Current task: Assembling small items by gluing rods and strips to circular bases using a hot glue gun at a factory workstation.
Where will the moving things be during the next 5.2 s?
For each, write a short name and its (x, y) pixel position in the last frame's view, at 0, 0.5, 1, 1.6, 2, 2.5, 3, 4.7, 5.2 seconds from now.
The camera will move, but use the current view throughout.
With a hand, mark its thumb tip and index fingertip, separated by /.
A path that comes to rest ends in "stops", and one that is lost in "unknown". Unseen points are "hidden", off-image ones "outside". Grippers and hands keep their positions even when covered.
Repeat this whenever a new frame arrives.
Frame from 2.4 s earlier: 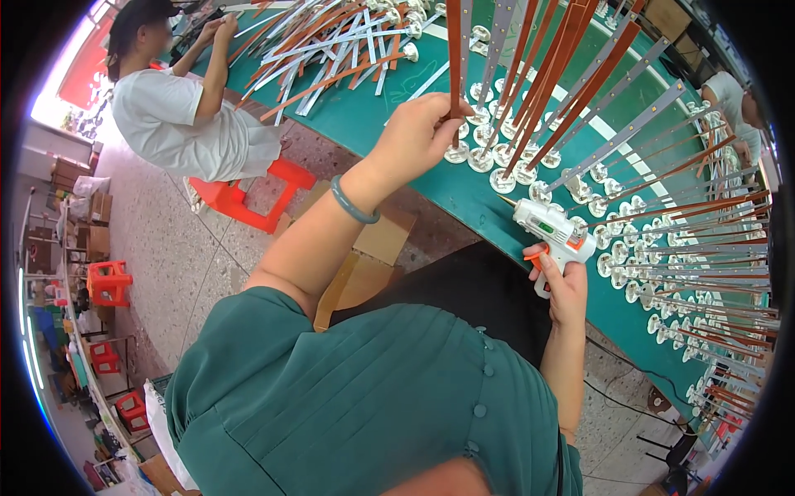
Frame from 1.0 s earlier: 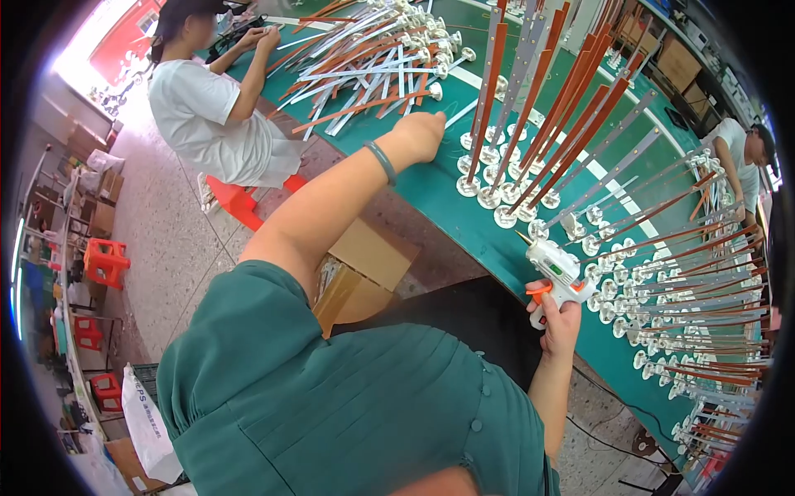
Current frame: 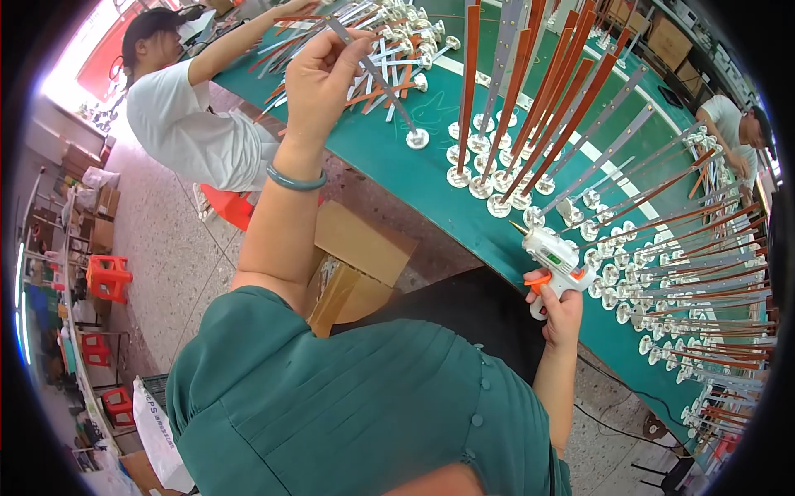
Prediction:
white hot glue gun: (555, 257) (548, 262) (523, 262) (510, 254) (512, 253) (531, 258) (520, 253) (546, 259) (545, 259)
brown-backed LED strip on round white base: (376, 74) (393, 93) (513, 165) (524, 177) (512, 161) (454, 129) (512, 153) (479, 47) hidden
left hand: (368, 46)/(369, 38) (425, 146)/(428, 140) (472, 218)/(472, 211) (471, 219)/(473, 212) (469, 216)/(472, 210) (468, 211)/(478, 205) (472, 213)/(487, 205) (482, 81)/(488, 71) (390, 87)/(384, 76)
right hand: (542, 285)/(541, 262) (535, 286)/(536, 264) (515, 284)/(522, 263) (505, 274)/(515, 256) (506, 272)/(513, 260) (520, 279)/(518, 268) (513, 272)/(513, 263) (535, 282)/(533, 262) (534, 282)/(533, 263)

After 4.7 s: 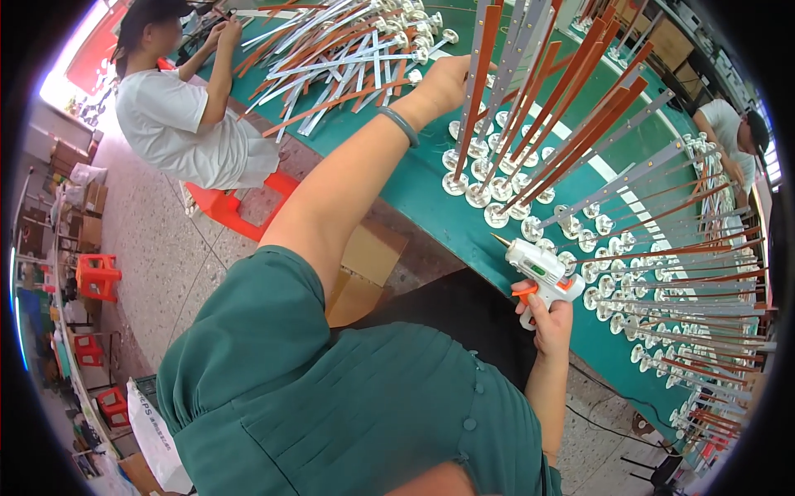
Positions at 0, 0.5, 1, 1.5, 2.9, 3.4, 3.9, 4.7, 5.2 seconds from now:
white hot glue gun: (543, 270) (542, 271) (531, 270) (530, 270) (517, 266) (524, 270) (516, 267) (520, 269) (543, 273)
brown-backed LED strip on round white base: hidden (374, 57) (368, 140) (340, 86) (505, 160) (499, 158) (507, 164) (493, 162) (435, 68)
left hand: (482, 80)/(488, 69) (382, 83)/(376, 71) (374, 109)/(384, 108) (367, 108)/(371, 99) (470, 225)/(475, 218) (467, 231)/(478, 225) (466, 231)/(479, 226) (459, 231)/(471, 228) (441, 109)/(446, 101)
right hand: (531, 295)/(529, 273) (530, 294)/(529, 274) (518, 295)/(517, 278) (517, 297)/(518, 273) (510, 286)/(513, 279) (516, 291)/(514, 279) (509, 287)/(510, 278) (512, 289)/(515, 279) (530, 295)/(529, 274)

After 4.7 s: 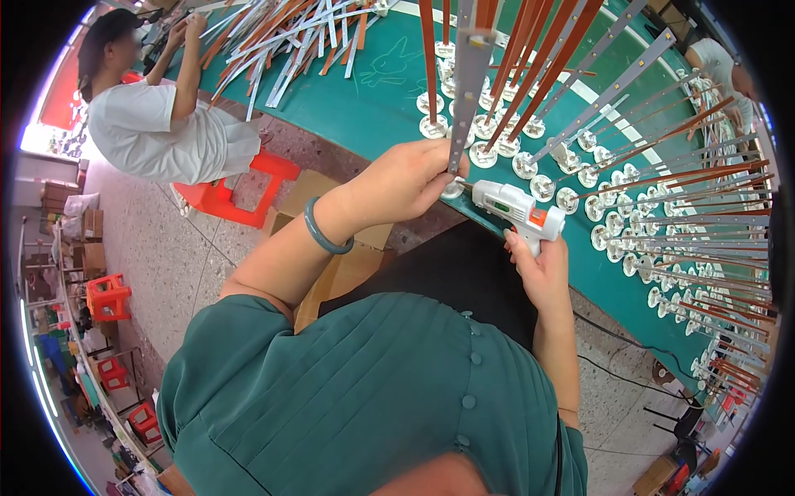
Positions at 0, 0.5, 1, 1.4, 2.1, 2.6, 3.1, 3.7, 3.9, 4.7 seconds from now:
white hot glue gun: (518, 212) (544, 214) (549, 215) (547, 214) (550, 213) (551, 213) (531, 220) (504, 205) (500, 204) (520, 211)
brown-backed LED strip on round white base: (467, 93) (384, 8) (409, 35) stops
brown-backed LED strip on round white base: hidden hidden hidden hidden (298, 56) (335, 5) (426, 112) (506, 93) (486, 81) (463, 76)
left hand: (444, 175)/(456, 170) (410, 53)/(414, 45) (386, 50)/(398, 33) (321, 23)/(320, 18) (313, 25)/(334, 19) (336, 1)/(347, 4) (435, 164)/(437, 158) (447, 166)/(451, 158) (447, 164)/(448, 157) (445, 162)/(457, 156)
right hand: (511, 234)/(514, 223) (532, 239)/(529, 216) (539, 238)/(537, 216) (538, 240)/(536, 216) (538, 241)/(536, 217) (540, 240)/(537, 217) (523, 242)/(523, 217) (499, 227)/(506, 205) (494, 226)/(504, 206) (513, 233)/(510, 222)

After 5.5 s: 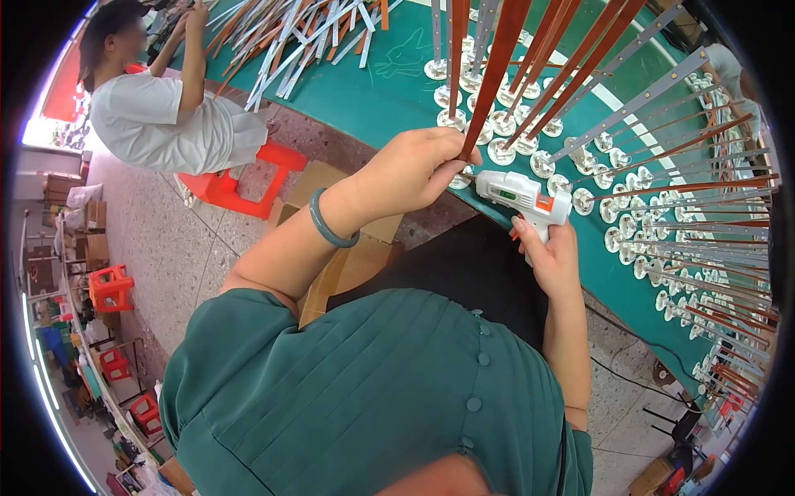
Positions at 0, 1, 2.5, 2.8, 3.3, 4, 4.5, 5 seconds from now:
white hot glue gun: (523, 200) (563, 205) (544, 215) (536, 207) (523, 198) (538, 203) (522, 199) (522, 197)
brown-backed LED strip on round white base: (493, 77) outside hidden hidden hidden hidden hidden hidden
brown-backed LED strip on round white base: hidden hidden (510, 65) (505, 65) (513, 68) (459, 64) (492, 72) (503, 74)
left hand: (461, 164)/(472, 159) (439, 28)/(447, 16) (470, 154)/(473, 143) (477, 149)/(472, 141) (477, 150)/(469, 146) (467, 139)/(481, 130) (463, 152)/(478, 148) (462, 154)/(475, 151)
right hand: (516, 221)/(521, 208) (554, 231)/(547, 210) (535, 239)/(534, 214) (527, 230)/(526, 215) (518, 217)/(521, 206) (529, 224)/(524, 218) (518, 220)/(519, 210) (515, 216)/(520, 208)

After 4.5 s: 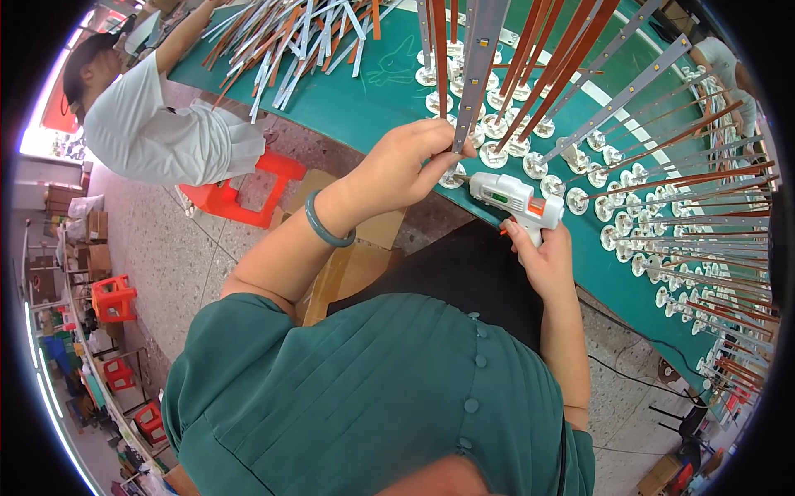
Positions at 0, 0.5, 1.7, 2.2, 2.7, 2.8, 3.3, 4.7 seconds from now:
white hot glue gun: (515, 201) (515, 199) (546, 203) (549, 203) (553, 204) (554, 204) (556, 204) (536, 217)
brown-backed LED strip on round white base: (476, 77) (483, 77) (401, 13) (400, 25) stops
brown-backed LED strip on round white base: hidden hidden hidden hidden (255, 7) (237, 15) (294, 96) (516, 105)
left hand: (454, 156)/(468, 152) (452, 159)/(465, 155) (410, 82)/(411, 60) (333, 11)/(335, 2) outside outside (223, 74)/(226, 54) (490, 177)/(477, 170)
right hand: (512, 222)/(514, 212) (509, 219)/(514, 210) (538, 229)/(534, 207) (541, 229)/(537, 206) (542, 231)/(538, 206) (543, 231)/(539, 206) (544, 232)/(539, 209) (530, 241)/(533, 223)

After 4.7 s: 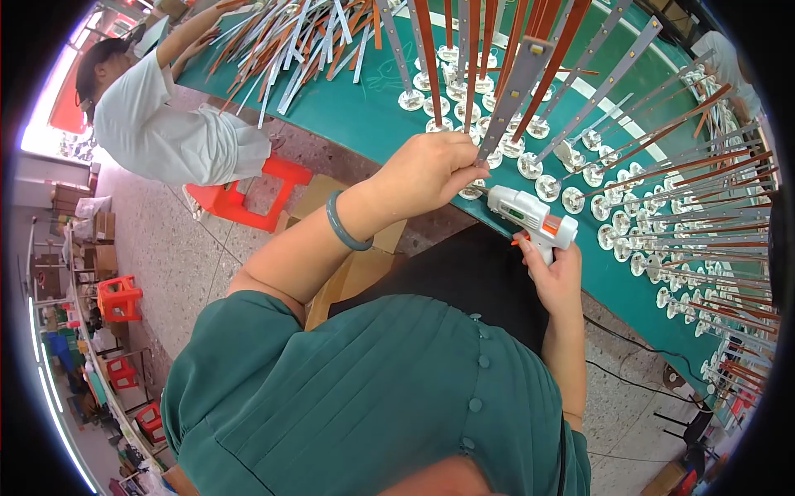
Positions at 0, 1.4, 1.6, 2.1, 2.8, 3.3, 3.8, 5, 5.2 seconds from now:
white hot glue gun: (532, 217) (535, 212) (541, 215) (534, 210) (535, 210) (565, 217) (571, 217) stops
brown-backed LED strip on round white base: (507, 105) (505, 88) (408, 83) (517, 90) (520, 90) (333, 45) (381, 13) (343, 10) (338, 2)
left hand: (483, 176)/(471, 169) (480, 175)/(472, 170) (471, 165)/(479, 159) (478, 169)/(493, 157) (477, 169)/(489, 162) (368, 90)/(377, 81) (394, 59)/(402, 49) (367, 52)/(372, 38) (353, 40)/(354, 29)
right hand: (526, 240)/(529, 223) (528, 234)/(530, 223) (534, 238)/(532, 223) (526, 233)/(527, 222) (527, 230)/(528, 222) (555, 243)/(551, 223) (561, 245)/(558, 224) stops

